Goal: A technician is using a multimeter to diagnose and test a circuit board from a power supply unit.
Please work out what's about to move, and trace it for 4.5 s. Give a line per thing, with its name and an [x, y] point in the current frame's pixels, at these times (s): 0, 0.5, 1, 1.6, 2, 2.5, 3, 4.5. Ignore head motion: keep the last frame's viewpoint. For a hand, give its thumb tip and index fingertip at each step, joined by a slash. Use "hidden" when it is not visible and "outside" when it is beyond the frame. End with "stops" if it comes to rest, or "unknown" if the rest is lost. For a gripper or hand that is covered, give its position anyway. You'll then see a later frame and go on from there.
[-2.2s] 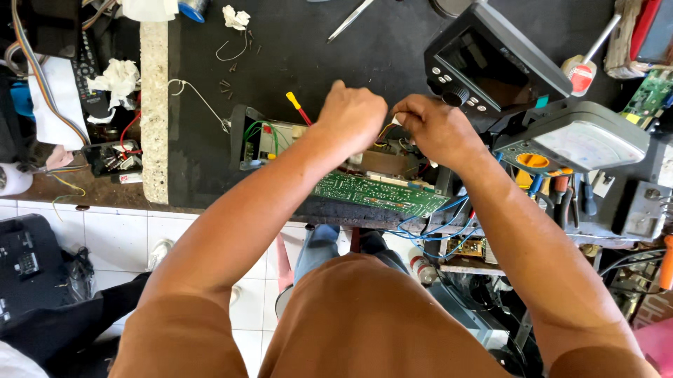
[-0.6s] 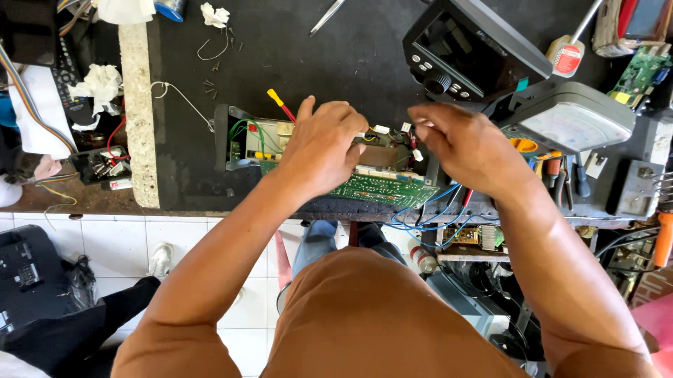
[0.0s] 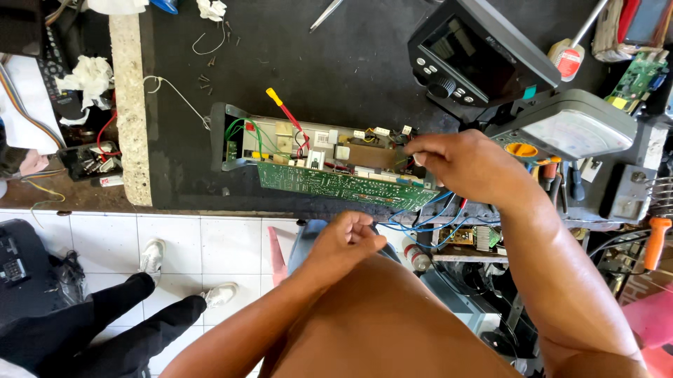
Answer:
white connector with red and black wires: [417, 160] [399, 169] [399, 167] [393, 172] [391, 175] [395, 176] hidden [390, 167]
left hand: [380, 237]/[367, 224] [365, 190]/[368, 202] [364, 187]/[364, 203] [371, 181]/[370, 200] [369, 180]/[371, 200] [372, 182]/[372, 200] [372, 181]/[367, 201] [368, 173]/[363, 186]
right hand: [424, 157]/[405, 153] [405, 164]/[389, 162] [407, 160]/[388, 158] [400, 167]/[381, 165] [399, 170]/[383, 168] [403, 194]/[386, 172] [399, 193]/[390, 177] [392, 162]/[381, 162]

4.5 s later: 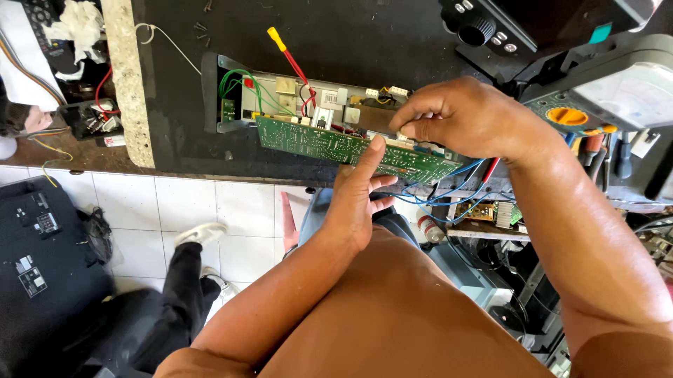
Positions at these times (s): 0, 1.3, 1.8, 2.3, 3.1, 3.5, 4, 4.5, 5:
green circuit board: [355, 150] [355, 161] stops
white connector with red and black wires: [403, 136] [398, 144] [405, 154] [406, 153] [398, 153] stops
left hand: [375, 143]/[371, 156] [382, 157]/[364, 170] stops
right hand: [405, 130]/[393, 129] [391, 131]/[383, 134] [394, 142]/[389, 145] [399, 144]/[399, 147] [392, 141]/[401, 146] [394, 145]/[391, 149] [410, 182]/[405, 140] [404, 179]/[407, 149] [409, 174]/[404, 153]

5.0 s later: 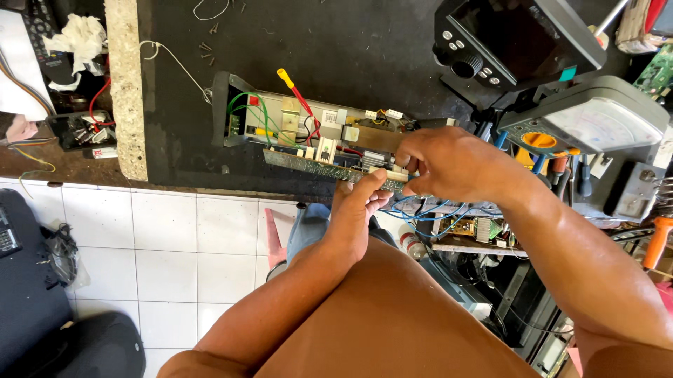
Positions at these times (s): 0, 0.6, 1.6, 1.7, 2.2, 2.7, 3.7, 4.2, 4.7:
left hand: [386, 172]/[364, 184] [387, 171]/[362, 183] [387, 169]/[407, 153] [388, 162]/[412, 151] [390, 166]/[423, 142] [404, 150]/[420, 130] [403, 142]/[414, 136] [399, 148]/[415, 138] [397, 147]/[414, 138]
right hand: [406, 186]/[401, 168] [421, 185]/[409, 164] [418, 213]/[424, 203] [420, 212]/[427, 201] [418, 205]/[427, 200] [414, 210]/[423, 208] stops

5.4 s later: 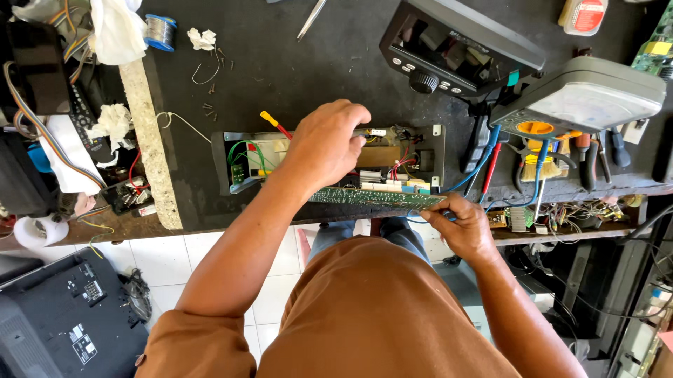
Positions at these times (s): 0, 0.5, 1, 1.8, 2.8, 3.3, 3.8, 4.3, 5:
green circuit board: [354, 195] [355, 196] [353, 195] [357, 191] [359, 177] [359, 182] [353, 195] [359, 214] [354, 224]
white connector with yellow and black wires: [377, 132] [377, 151] [376, 146] [377, 137] stops
left hand: [358, 141]/[366, 123] [373, 150]/[379, 154] [369, 148]/[375, 151] [367, 184]/[383, 173] [370, 164]/[383, 159] [277, 173]/[271, 153] [277, 210]/[266, 184] [278, 241]/[279, 223] [262, 219]/[264, 210]
right hand: [424, 219]/[433, 214] [425, 220]/[434, 214] [425, 221]/[433, 213] [435, 211]/[438, 206] [438, 200]/[441, 194] [436, 203]/[438, 198] [437, 206]/[434, 206] [456, 205]/[432, 208] [465, 224]/[452, 211]

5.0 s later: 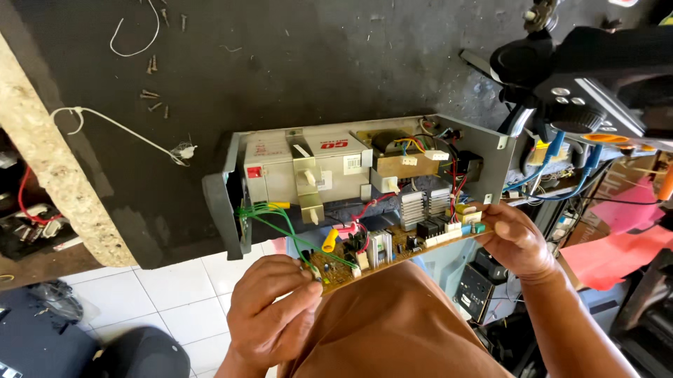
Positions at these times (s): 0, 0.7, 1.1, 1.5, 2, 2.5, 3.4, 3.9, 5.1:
green circuit board: [397, 252] [401, 214] [393, 191] [392, 193] [383, 194] [387, 191] [392, 190] [390, 186] [390, 185]
white connector with yellow and black wires: [436, 154] [436, 154] [436, 154] [436, 154] [436, 154] [447, 167] [447, 184] [450, 184] hidden
left hand: [314, 296]/[318, 286] [320, 260]/[304, 247] [404, 241]/[423, 217] [439, 200]/[462, 175] [416, 166]/[438, 145] [445, 185]/[454, 171] [451, 192]/[461, 187] [454, 191]/[464, 186] [452, 188]/[462, 179]
right hand: [497, 225]/[473, 205] [495, 186]/[478, 200] [499, 178]/[481, 202] [500, 185]/[480, 208] [487, 195]/[470, 204] [497, 188]/[477, 207] [505, 184]/[482, 206] [504, 181]/[480, 204] [503, 179]/[481, 200]

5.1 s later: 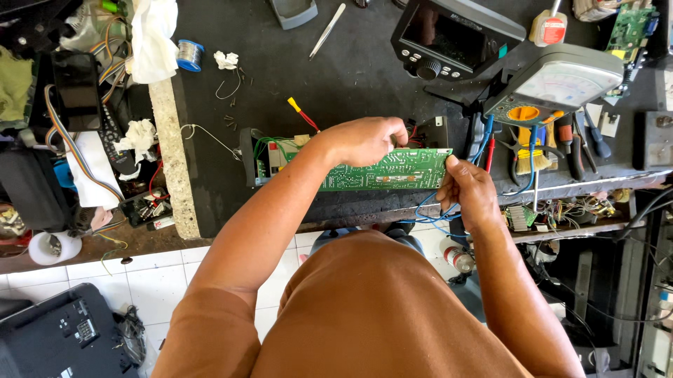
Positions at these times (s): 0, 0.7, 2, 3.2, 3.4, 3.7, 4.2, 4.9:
left hand: [388, 144]/[402, 145] [389, 146]/[402, 148] [369, 122]/[376, 119] [381, 135]/[384, 145] [376, 137]/[382, 143] [375, 147]/[380, 140] [371, 148]/[381, 140] [370, 133]/[378, 133]
right hand: [451, 158]/[443, 181] [452, 157]/[444, 181] [452, 158]/[444, 180] [452, 158]/[443, 181] [452, 158]/[443, 181] [452, 159]/[444, 181] [453, 159]/[444, 181] [450, 180]/[444, 192]

